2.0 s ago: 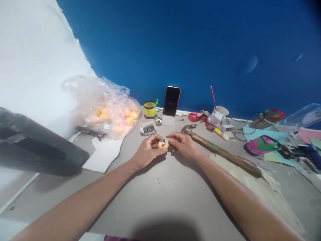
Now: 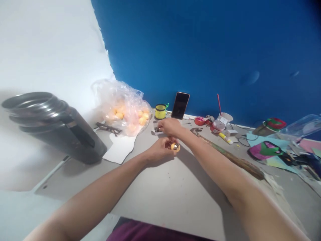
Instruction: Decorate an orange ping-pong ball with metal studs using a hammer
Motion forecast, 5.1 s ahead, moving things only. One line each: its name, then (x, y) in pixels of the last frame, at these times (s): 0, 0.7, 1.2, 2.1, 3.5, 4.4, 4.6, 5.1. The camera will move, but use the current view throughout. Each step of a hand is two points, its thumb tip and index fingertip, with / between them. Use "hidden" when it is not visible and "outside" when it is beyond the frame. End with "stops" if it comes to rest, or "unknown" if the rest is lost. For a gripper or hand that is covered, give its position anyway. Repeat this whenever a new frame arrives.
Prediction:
left hand: (178, 155)/(178, 146) (175, 154)/(179, 146) (175, 154)/(177, 147) (175, 152)/(179, 143) (179, 146)/(177, 141) (179, 145)/(177, 141) (179, 147)/(178, 142) (178, 150)/(177, 141)
right hand: (162, 129)/(160, 130) (160, 129)/(159, 129) (160, 129)/(159, 129) (162, 126)/(159, 129) (185, 133)/(184, 133) (197, 129)/(196, 130) (192, 132)/(191, 133) (183, 144)/(183, 146)

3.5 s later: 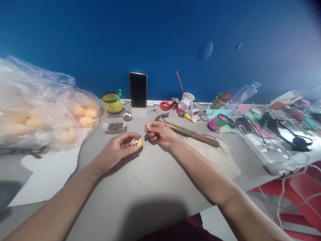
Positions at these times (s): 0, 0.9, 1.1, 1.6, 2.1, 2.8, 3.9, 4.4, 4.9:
right hand: (145, 129)/(147, 127) (158, 121)/(159, 121) (152, 126)/(153, 126) (144, 145)/(146, 144) (145, 142)/(147, 142) (147, 140)/(147, 140) (143, 145)/(144, 144) stops

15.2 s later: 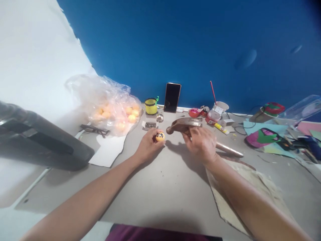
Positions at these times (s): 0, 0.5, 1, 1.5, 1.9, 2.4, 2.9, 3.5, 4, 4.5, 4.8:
orange ping-pong ball with metal studs: (160, 137) (162, 140) (163, 140) (165, 139) (166, 140) (166, 142) (164, 141) (164, 143) stops
claw hammer with wooden handle: (206, 139) (203, 140) (203, 138) (216, 144) stops
left hand: (164, 142)/(165, 135) (167, 144)/(166, 138) (168, 145)/(166, 139) (169, 146)/(169, 136) (169, 144)/(169, 138) (169, 143)/(171, 141) (168, 143)/(168, 141) (169, 145)/(170, 142) (168, 145)/(169, 144) stops
right hand: (184, 131)/(186, 132) (180, 134)/(182, 136) (180, 133)/(183, 135) (189, 132)/(190, 128) (189, 132)/(191, 132) (189, 133)/(190, 131) (188, 133)/(189, 128) (188, 127)/(186, 128) (156, 124)/(155, 127) (151, 125)/(151, 126) (152, 126)/(151, 126)

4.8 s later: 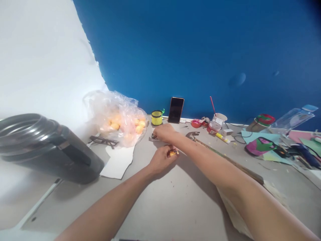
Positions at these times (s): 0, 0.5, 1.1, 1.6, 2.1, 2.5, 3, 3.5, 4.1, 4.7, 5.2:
orange ping-pong ball with metal studs: (173, 153) (172, 153) (173, 147) stops
left hand: (176, 155)/(176, 155) (176, 155)/(177, 153) (176, 150)/(175, 145) (177, 150)/(173, 144) (177, 151)/(174, 146) (177, 152)/(173, 146) (176, 150)/(171, 148) (174, 149)/(172, 146) stops
right hand: (159, 136)/(158, 136) (159, 134)/(158, 136) (181, 145)/(180, 146) (177, 147)/(177, 148) (176, 147)/(176, 149) (176, 148)/(176, 149) (175, 148)/(176, 150) (175, 146)/(176, 149) (177, 148)/(177, 149) (177, 149)/(177, 151) (176, 146)/(178, 147)

